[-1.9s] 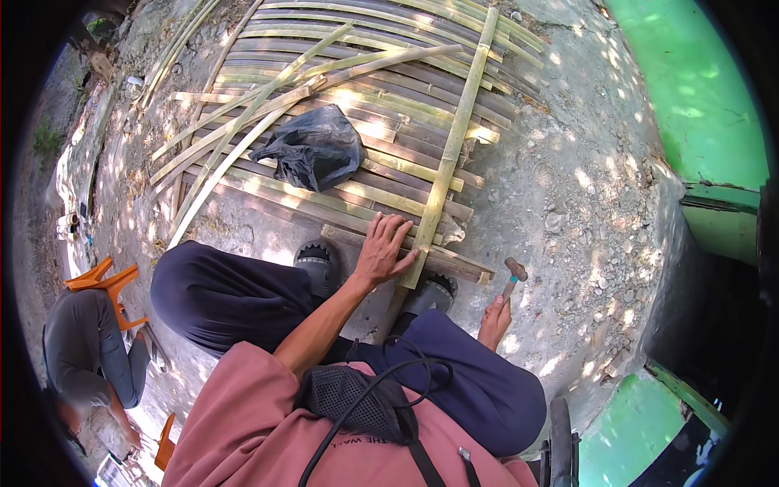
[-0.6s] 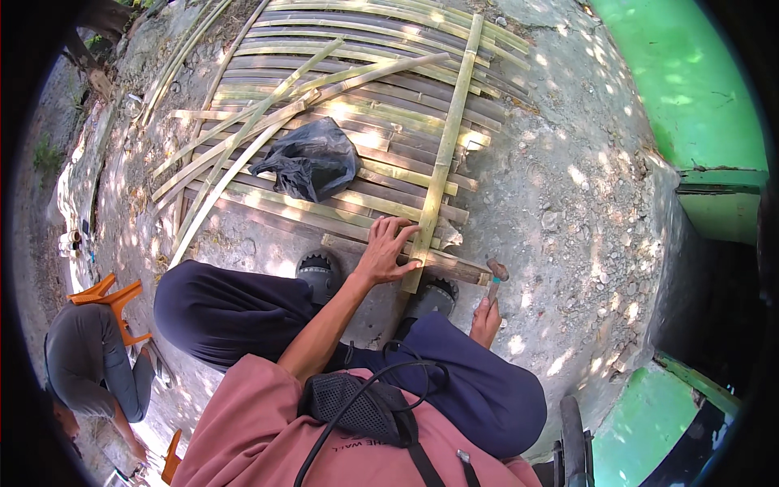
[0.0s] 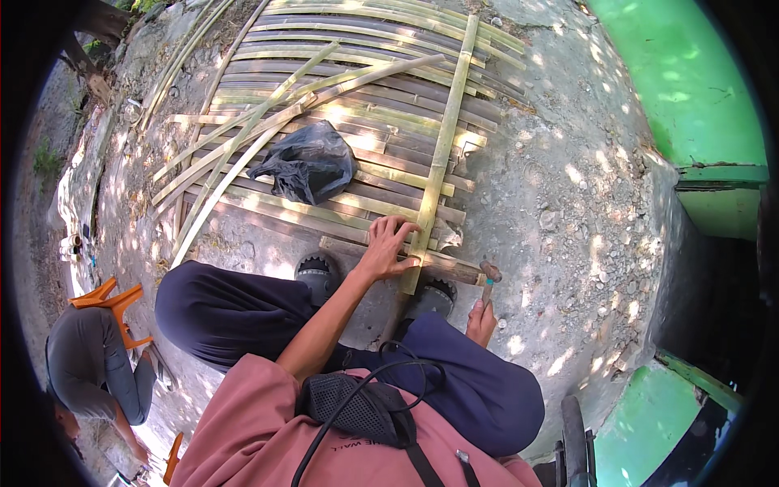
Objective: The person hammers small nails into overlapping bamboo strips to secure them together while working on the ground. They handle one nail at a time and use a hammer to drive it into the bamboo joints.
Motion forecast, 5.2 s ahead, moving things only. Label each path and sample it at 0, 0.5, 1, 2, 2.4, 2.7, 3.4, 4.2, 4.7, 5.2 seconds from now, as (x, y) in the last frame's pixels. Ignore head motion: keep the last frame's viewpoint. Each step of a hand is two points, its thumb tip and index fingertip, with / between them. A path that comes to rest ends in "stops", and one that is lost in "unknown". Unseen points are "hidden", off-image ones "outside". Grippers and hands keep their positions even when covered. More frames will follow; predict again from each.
hammer with teal handle: (487, 292) (485, 287) (499, 268) (508, 270) (519, 279) (516, 272) (494, 264) (489, 277) (471, 293) (475, 299)
black plastic bag: (310, 162) (310, 162) (310, 162) (310, 162) (310, 162) (310, 162) (320, 162) (311, 173) (298, 180) (306, 182)
left hand: (418, 263)/(418, 229) (416, 258)/(418, 227) (400, 256)/(384, 256) (412, 268)/(410, 270) (410, 271)/(390, 287) (319, 226)/(300, 216) (296, 170)/(296, 158) (295, 176)/(302, 162) (284, 178)/(293, 168) (289, 184)/(292, 171)
right hand: (481, 301)/(475, 310) (479, 298)/(474, 307) (481, 264)/(491, 270) (486, 267)/(501, 264) (504, 271)/(510, 276) (497, 275)/(505, 270) (482, 273)/(487, 271) (470, 292)/(479, 291) (460, 311)/(467, 309) (460, 306)/(465, 309)

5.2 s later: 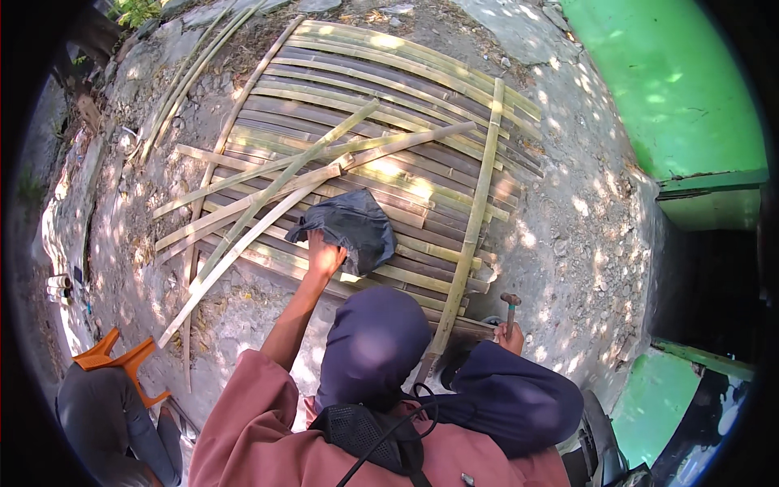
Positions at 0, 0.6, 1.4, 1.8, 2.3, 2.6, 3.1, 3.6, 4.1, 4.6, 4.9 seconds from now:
hammer with teal handle: (510, 320) (504, 315) (507, 319) (516, 315) (545, 278) (523, 275) (509, 277) (498, 274) stops
black plastic bag: (352, 229) (349, 223) (369, 230) (378, 243) stops
small nail: hidden hidden hidden hidden (506, 301) (490, 273) (485, 278) (474, 272) stops
left hand: (332, 232)/(334, 218) (352, 222)/(349, 207) (331, 220)/(332, 212) (255, 243)/(252, 235) (494, 296)/(489, 296) (483, 266)/(479, 263) (445, 272)/(439, 263) (419, 260)/(418, 251) (422, 259)/(420, 250) (425, 264)/(415, 241) (432, 274)/(410, 249)
right hand: (497, 328)/(503, 330) (494, 325)/(499, 327) (492, 329)/(497, 327) (508, 323)/(512, 321) (519, 283)/(523, 282) (499, 278)/(504, 276) (489, 276)/(498, 283) (480, 272)/(487, 278) stops

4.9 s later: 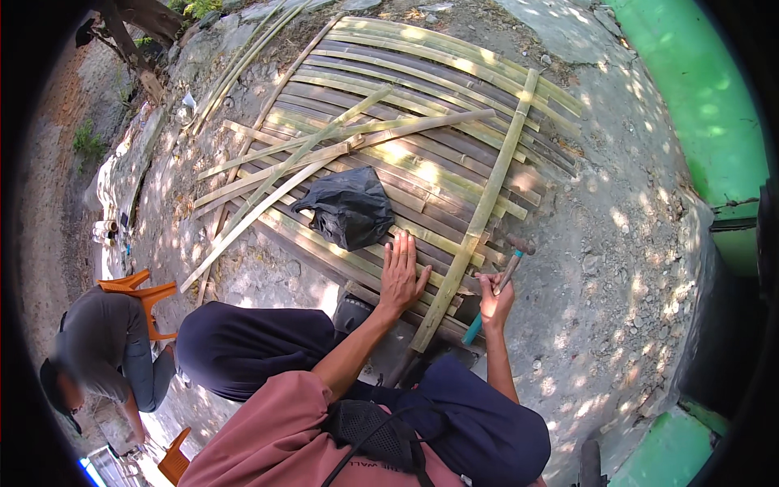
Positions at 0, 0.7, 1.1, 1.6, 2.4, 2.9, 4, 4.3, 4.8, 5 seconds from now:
hammer with teal handle: (504, 280) (506, 278) (497, 263) (485, 255) (480, 256) (490, 265) (484, 300) (476, 298) (510, 321) (515, 336)
small nail: (477, 275) (479, 270) (472, 268) (465, 263) (462, 265) (465, 267) (461, 265) (462, 265) (458, 262) (453, 264)
left hand: (430, 266)/(409, 235) (444, 271)/(432, 236) (463, 289)/(440, 242) (462, 291)/(440, 245) (460, 274)/(460, 260) (465, 269)/(459, 265) (460, 267)/(456, 265) (459, 268)/(453, 266) (460, 264)/(451, 262) (450, 262)/(446, 261)
right hand: (484, 275)/(493, 283) (484, 273)/(496, 280) (474, 268)/(488, 268) (468, 263)/(477, 255) (464, 264)/(475, 263) (477, 272)/(483, 274) (479, 306)/(481, 295) (473, 305)/(476, 297) (517, 313)/(502, 310) (515, 330)/(506, 330)

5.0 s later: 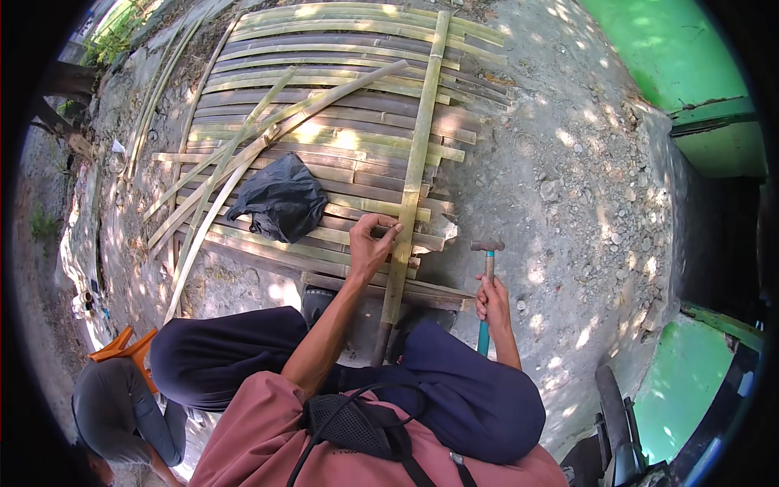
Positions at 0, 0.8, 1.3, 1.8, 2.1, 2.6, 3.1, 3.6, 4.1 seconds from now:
hammer with teal handle: (488, 284) (471, 248) (474, 233) (487, 253) (469, 269) (461, 292) (450, 300) (451, 306) (464, 313)
left hand: (397, 226)/(393, 225) (338, 280)/(345, 287) (381, 244)/(389, 249) (336, 299)/(342, 305) (340, 294)/(344, 299) (339, 303)/(342, 308) (326, 309)/(329, 317) (307, 311)/(313, 323) (349, 269)/(347, 282)
right hand: (486, 277)/(477, 279) (456, 251)/(462, 251) (459, 240)/(465, 238) (473, 258)/(479, 257) (460, 280)/(466, 277) (453, 306)/(460, 300) (441, 311)/(447, 307) (441, 306)/(445, 302) (456, 312)/(458, 309)

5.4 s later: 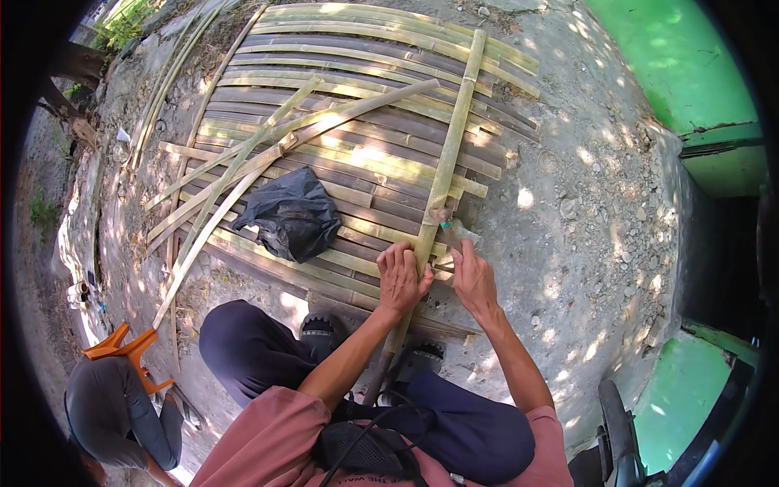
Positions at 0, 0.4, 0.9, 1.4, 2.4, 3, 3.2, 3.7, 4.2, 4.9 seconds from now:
hammer with teal handle: (452, 240) (457, 231) (452, 228) (455, 217) (495, 322) (484, 319) (484, 317) (486, 326) (485, 323) (485, 317)
left hand: (429, 270)/(414, 255) (433, 269)/(418, 254) (432, 268)/(417, 253) (433, 269)/(419, 255) (422, 264)/(409, 253) (381, 314)/(370, 320) (395, 314)/(383, 318) (384, 333)/(381, 335) (381, 339)/(374, 345) (384, 338)/(377, 345)
right hand: (455, 254)/(460, 247) (455, 243)/(462, 244) (453, 234)/(460, 238) (456, 231)/(464, 236) (494, 311)/(488, 317) (486, 299)/(472, 295) (485, 298)/(470, 295) (480, 311)/(460, 308) (476, 299)/(455, 298) (476, 301)/(458, 299)

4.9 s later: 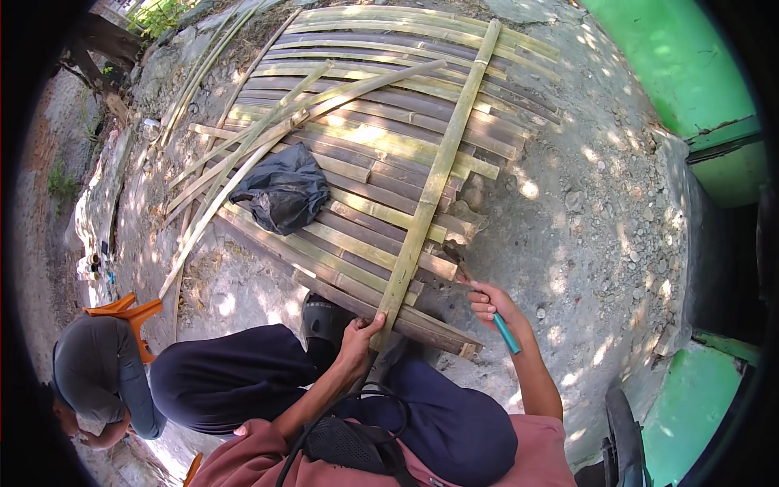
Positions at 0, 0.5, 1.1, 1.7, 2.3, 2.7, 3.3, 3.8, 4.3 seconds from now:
hammer with teal handle: (484, 301) (491, 298) (487, 296) (476, 298) (480, 306) (478, 299) (482, 295) (489, 291) (468, 315)
right hand: (476, 283)/(458, 281) (472, 283)/(452, 282) (468, 287)/(453, 281) (460, 269)/(463, 279) (468, 280)/(467, 286) (472, 278)/(475, 286) (481, 277)/(477, 280) (482, 262)/(466, 255) (453, 293)/(434, 293)

